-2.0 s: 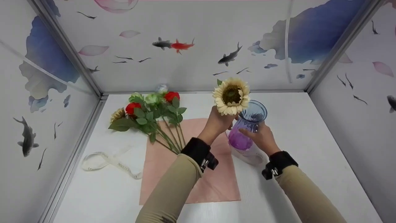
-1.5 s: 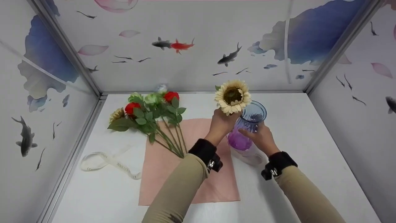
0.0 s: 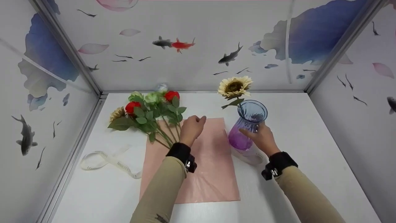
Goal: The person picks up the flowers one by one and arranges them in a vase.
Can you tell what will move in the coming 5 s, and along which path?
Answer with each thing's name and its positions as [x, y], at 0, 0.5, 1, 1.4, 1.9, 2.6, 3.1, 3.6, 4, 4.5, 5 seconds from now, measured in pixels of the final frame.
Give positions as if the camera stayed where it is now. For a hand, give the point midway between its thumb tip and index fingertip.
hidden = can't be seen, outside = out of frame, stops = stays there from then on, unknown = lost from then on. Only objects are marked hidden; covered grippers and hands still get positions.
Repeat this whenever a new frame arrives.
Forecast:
red rose: [173, 97] [173, 97] [173, 97] [173, 97] [173, 97] [173, 97] [177, 98] [197, 108] [200, 115] [203, 118] [203, 118]
left hand: [205, 122] [184, 125] [181, 133] [180, 139] [181, 139] [191, 142] [193, 139] [190, 154] [179, 162] [178, 153] [185, 146]

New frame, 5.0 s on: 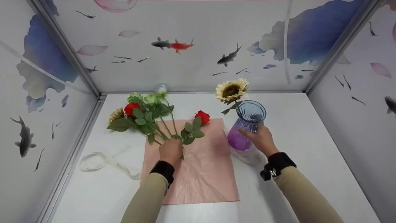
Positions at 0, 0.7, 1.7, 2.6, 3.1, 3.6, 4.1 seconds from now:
red rose: [202, 118] [201, 118] [190, 81] [144, 66] [120, 83] [115, 83] [111, 85]
left hand: [184, 147] [181, 150] [177, 129] [183, 115] [186, 111] [187, 109] [192, 105]

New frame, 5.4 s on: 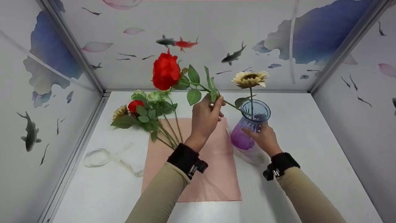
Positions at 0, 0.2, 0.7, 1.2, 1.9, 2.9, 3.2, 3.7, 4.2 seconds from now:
red rose: [166, 72] [177, 71] [189, 68] [203, 71] [214, 63] [226, 79] stops
left hand: [226, 101] [230, 101] [235, 101] [241, 105] [245, 103] [223, 116] [203, 119] [186, 126] [189, 139]

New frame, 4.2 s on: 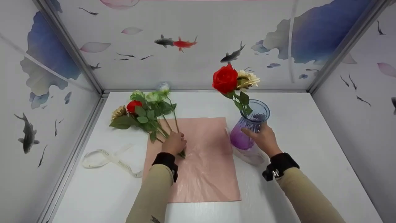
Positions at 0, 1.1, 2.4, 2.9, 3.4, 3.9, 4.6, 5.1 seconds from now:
pale blue rose: [163, 88] [166, 89] [212, 90] [227, 118] [218, 135] [216, 138] stops
left hand: [188, 139] [187, 139] [172, 151] [158, 160] [147, 166] [146, 166] [175, 155] [186, 155]

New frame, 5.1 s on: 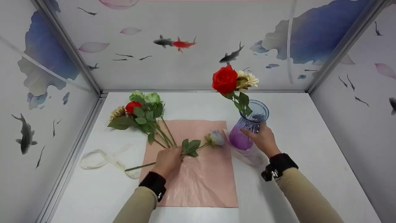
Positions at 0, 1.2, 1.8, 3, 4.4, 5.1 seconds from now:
pale blue rose: [215, 138] [214, 129] [204, 88] [130, 66] [120, 88] [125, 85]
left hand: [185, 156] [185, 149] [181, 125] [174, 112] [190, 107] [197, 103]

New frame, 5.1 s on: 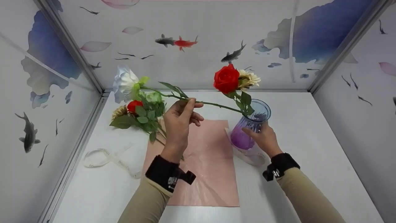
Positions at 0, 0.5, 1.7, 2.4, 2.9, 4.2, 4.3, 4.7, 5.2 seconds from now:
pale blue rose: [127, 84] [145, 78] [182, 63] [199, 63] [208, 62] [215, 74] stops
left hand: [198, 102] [211, 101] [228, 96] [237, 100] [240, 101] [241, 112] [240, 113] [231, 117] [208, 122]

